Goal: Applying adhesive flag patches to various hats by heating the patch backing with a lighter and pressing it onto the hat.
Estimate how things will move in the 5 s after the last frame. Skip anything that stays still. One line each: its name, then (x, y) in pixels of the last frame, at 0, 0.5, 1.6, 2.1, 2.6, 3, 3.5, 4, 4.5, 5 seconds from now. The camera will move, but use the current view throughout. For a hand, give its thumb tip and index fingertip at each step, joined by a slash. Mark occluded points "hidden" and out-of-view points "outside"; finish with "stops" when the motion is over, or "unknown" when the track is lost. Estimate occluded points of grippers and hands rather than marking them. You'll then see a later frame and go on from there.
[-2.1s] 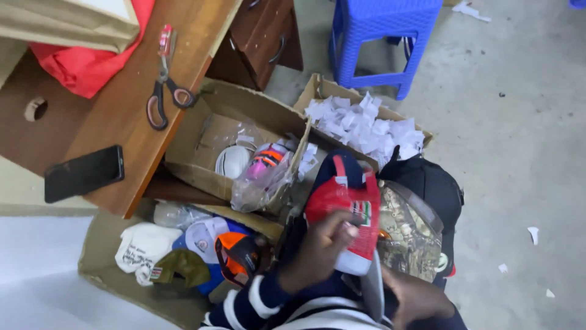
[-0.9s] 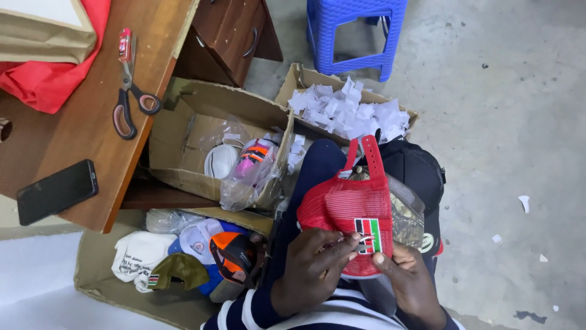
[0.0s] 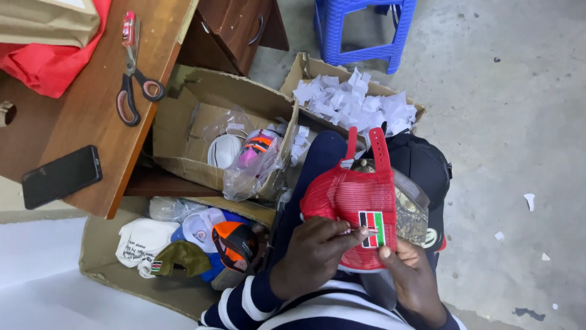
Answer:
small pink thread snips: (353, 232) (354, 236) (357, 231) (358, 234) (349, 226) (349, 232) (354, 235) (354, 240) (357, 241) (360, 241)
left hand: (347, 241)/(365, 232) (345, 241)/(361, 232) (357, 241)/(359, 223) (348, 237)/(359, 225) (343, 241)/(358, 237) (337, 236)/(357, 235) (334, 235)/(356, 233) (351, 249)/(355, 231) (354, 246)/(357, 231) (355, 246)/(359, 231)

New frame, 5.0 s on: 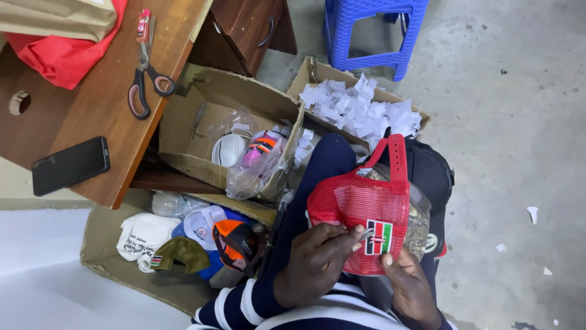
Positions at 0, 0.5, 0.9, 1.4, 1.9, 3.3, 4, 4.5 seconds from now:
red mesh cap with flag patch: (363, 213) (362, 213) (368, 211) (376, 209) stops
left hand: (356, 242)/(361, 227) (353, 240)/(362, 229) (354, 260)/(353, 237) (366, 254)/(362, 231) (365, 254)/(362, 228) (365, 246)/(359, 229) (372, 245)/(363, 228) (372, 246)/(366, 231)
right hand: (385, 254)/(370, 233) (387, 255)/(371, 233) (389, 250)/(377, 230) (390, 252)/(378, 229) stops

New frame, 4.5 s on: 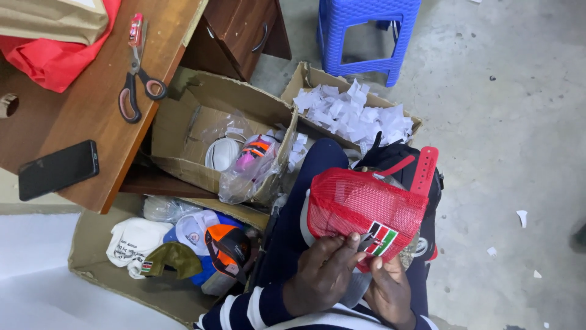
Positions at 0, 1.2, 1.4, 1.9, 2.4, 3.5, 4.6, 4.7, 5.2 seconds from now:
red mesh cap with flag patch: (366, 211) (365, 213) (363, 215) (344, 208) (344, 212) (342, 216) (350, 212) stops
small pink thread snips: (362, 246) (371, 249) (369, 251) (352, 261) hidden hidden (355, 238) (359, 245) (357, 249)
left hand: (363, 252)/(356, 236) (356, 245)/(370, 237) (355, 245)/(372, 236) (373, 244)/(376, 229) (355, 246)/(350, 251) (310, 223)/(302, 217) (343, 241)/(354, 226) (347, 246)/(358, 230) (350, 252)/(362, 233)
right hand: (378, 258)/(369, 230) (406, 250)/(378, 245) (405, 251)/(378, 249) (368, 256)/(359, 231) (373, 248)/(372, 220) (375, 237)/(384, 217) (381, 243)/(380, 227) (385, 239)/(382, 227) (375, 228)/(370, 225)

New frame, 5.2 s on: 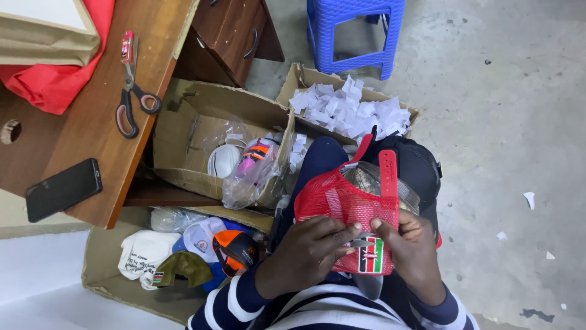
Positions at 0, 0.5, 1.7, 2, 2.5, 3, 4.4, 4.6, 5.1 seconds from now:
red mesh cap with flag patch: (350, 211) (349, 211) (352, 212) (352, 216) (356, 216) (355, 215) (386, 228) (429, 227) (430, 218)
small pink thread snips: (355, 244) (355, 243) (352, 241) (346, 245) (348, 246) (351, 244) hidden (329, 193) (332, 217)
white backing paper sheet: hidden hidden hidden hidden hidden hidden (336, 231) (381, 227) (386, 214)
left hand: (349, 247)/(359, 228) (348, 246)/(358, 228) (346, 250)/(356, 230) (336, 250)/(347, 234) (337, 250)/(346, 235) (341, 249)/(349, 230) (299, 192)/(305, 177) (343, 197)/(349, 180) (347, 207)/(345, 211)
right hand: (373, 221)/(368, 219) (373, 220)/(366, 217) (376, 220)/(367, 213) (381, 218)/(371, 207) (384, 218)/(375, 206) (383, 221)/(376, 210) (341, 235)/(349, 210) (385, 228)/(386, 213) (391, 216)/(395, 208)

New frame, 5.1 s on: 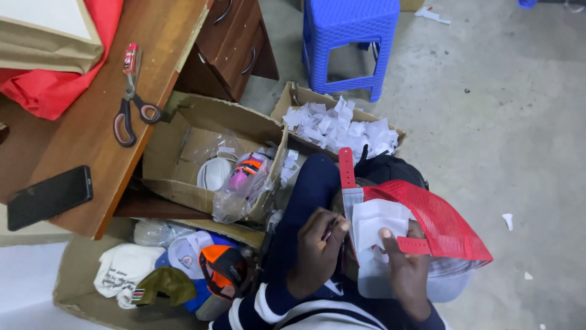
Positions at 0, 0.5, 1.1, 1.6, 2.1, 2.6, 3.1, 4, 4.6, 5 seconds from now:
red mesh cap with flag patch: (421, 234) (423, 236) (424, 236) (426, 244) (423, 242) (429, 248) (428, 251) (438, 246) (393, 229) (369, 250)
small pink thread snips: (330, 231) (340, 220) (335, 223) (344, 231) (343, 233) (353, 236) (362, 241) (319, 243) (333, 237) (325, 229)
white backing paper sheet: (380, 229) (379, 229) (373, 236) (374, 234) (374, 237) (378, 237) (384, 237) (427, 222) (393, 227) (368, 237)
left hand: (345, 222)/(342, 225) (372, 245)/(354, 214) (365, 231)/(354, 209) (364, 232)/(352, 221) (360, 228)/(352, 234) (357, 234)/(356, 223) (359, 240)/(361, 228) (343, 257)/(336, 263) (352, 237)/(342, 220) (322, 235)/(329, 225)
right hand: (385, 231)/(388, 224) (386, 244)/(390, 217) (369, 222)/(375, 202) (373, 232)/(389, 217) (367, 230)/(383, 208) (370, 236)/(377, 231) (374, 234)/(384, 227) (416, 215)/(418, 213) (393, 218)/(385, 210) (404, 259)/(397, 260)

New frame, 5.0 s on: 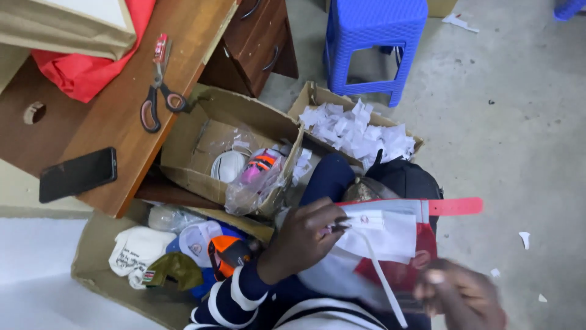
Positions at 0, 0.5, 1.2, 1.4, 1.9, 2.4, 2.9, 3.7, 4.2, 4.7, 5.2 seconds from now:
red mesh cap with flag patch: (380, 249) (337, 250) (319, 244) (339, 222) (368, 176) (369, 186) (369, 187) (410, 195) (402, 211) (390, 185) (365, 185)
small pink thread snips: (337, 225) (350, 238) (336, 235) (333, 235) (323, 233) (332, 236) (336, 241) hidden hidden (313, 120) hidden
white backing paper sheet: (380, 237) (361, 269) (350, 273) (284, 283) (357, 275) (355, 282) (360, 286) (279, 219) (324, 98) (330, 117) (330, 117)
left hand: (333, 231)/(342, 221) (348, 246)/(348, 237) (343, 248)/(331, 245) (295, 252)/(293, 251) (345, 243)/(331, 233) (353, 244)/(340, 247) (360, 253)/(341, 255) (309, 172)/(320, 166) (332, 99)/(327, 103) (329, 116)/(324, 125) (333, 267)/(337, 252)
right hand: (414, 263)/(406, 263) (358, 239)/(355, 240) (349, 234)/(339, 240) (367, 218)/(357, 220) (371, 219)/(367, 217) (374, 225)/(369, 224) (357, 230)/(358, 247) (398, 251)/(391, 219) (429, 250)/(422, 245) (418, 210)/(402, 200) (348, 241)/(324, 250)

